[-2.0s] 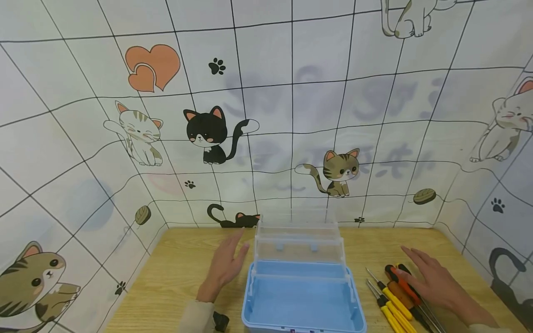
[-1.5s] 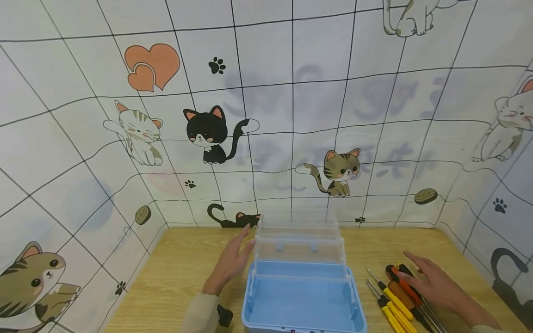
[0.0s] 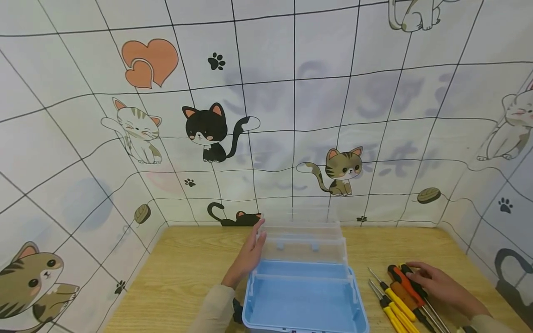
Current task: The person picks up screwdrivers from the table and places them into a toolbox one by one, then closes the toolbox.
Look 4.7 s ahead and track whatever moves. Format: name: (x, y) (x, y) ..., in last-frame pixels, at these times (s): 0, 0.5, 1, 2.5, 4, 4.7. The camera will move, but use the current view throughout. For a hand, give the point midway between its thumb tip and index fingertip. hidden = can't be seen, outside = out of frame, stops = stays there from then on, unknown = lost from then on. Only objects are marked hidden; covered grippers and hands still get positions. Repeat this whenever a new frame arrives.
black screwdriver with yellow cap: (419, 289) (419, 289) (420, 289) (424, 283) (407, 259) (397, 253)
right hand: (409, 268) (409, 268) (411, 270) (419, 262) (401, 246) (391, 241)

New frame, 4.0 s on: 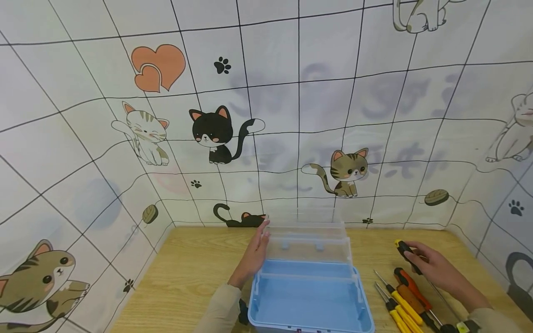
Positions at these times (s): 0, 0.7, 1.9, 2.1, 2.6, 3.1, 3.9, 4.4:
black screwdriver with yellow cap: (413, 262) (403, 255) (385, 247) (381, 246) (368, 246) (360, 248) (332, 254) (318, 260)
right hand: (407, 248) (397, 243) (381, 239) (377, 239) (367, 241) (358, 244) (331, 252) (314, 260)

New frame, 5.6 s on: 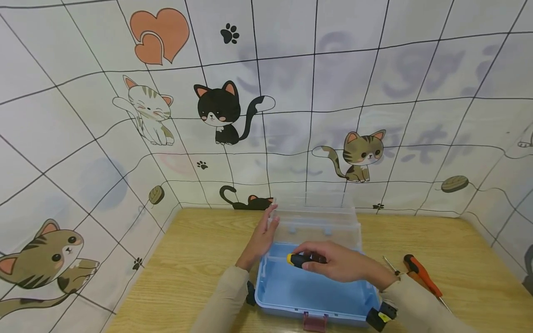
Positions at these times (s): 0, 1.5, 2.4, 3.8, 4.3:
black screwdriver with yellow cap: (303, 261) (293, 292) (294, 294) stops
right hand: (300, 262) (291, 293) (292, 297) stops

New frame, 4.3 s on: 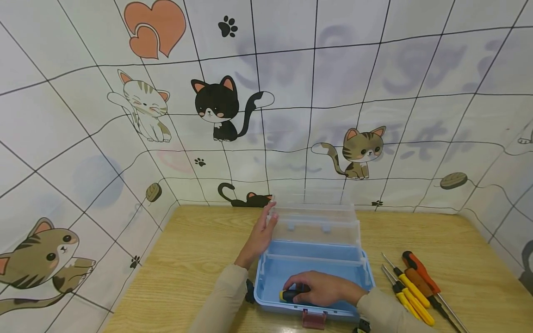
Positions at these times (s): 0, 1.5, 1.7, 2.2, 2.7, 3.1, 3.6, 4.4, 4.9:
black screwdriver with yellow cap: (293, 296) (297, 297) (297, 297) (297, 298) (297, 298) (311, 303) stops
right hand: (292, 297) (294, 299) (295, 300) (294, 297) (293, 294) (295, 293) (296, 291) (301, 284) (309, 276)

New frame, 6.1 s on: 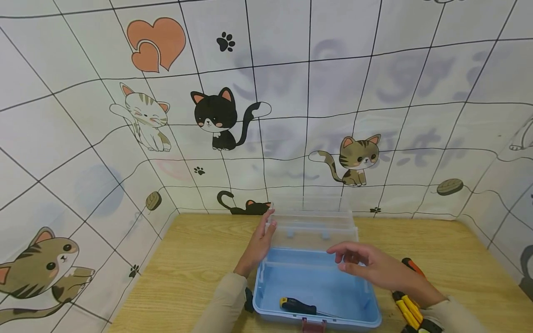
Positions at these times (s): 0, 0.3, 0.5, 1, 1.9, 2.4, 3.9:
right hand: (338, 259) (348, 254) (352, 250) (365, 243) (385, 243) (397, 246) (417, 260)

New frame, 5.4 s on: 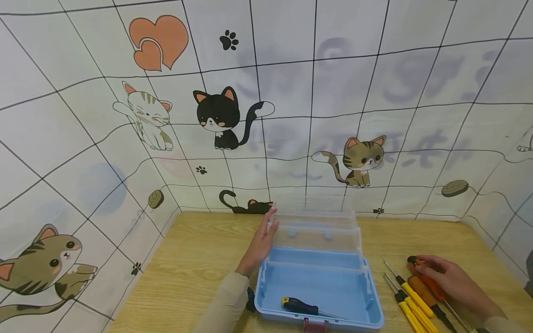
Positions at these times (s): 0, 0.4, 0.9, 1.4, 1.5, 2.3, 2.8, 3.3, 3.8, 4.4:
red and black screwdriver: (432, 285) (434, 283) (435, 282) (435, 284) (434, 284) (434, 283) (433, 280) (433, 277) (430, 273) (426, 268)
right hand: (420, 261) (424, 257) (426, 257) (428, 258) (429, 257) (425, 257) (422, 256) (422, 254) (419, 252) (416, 247)

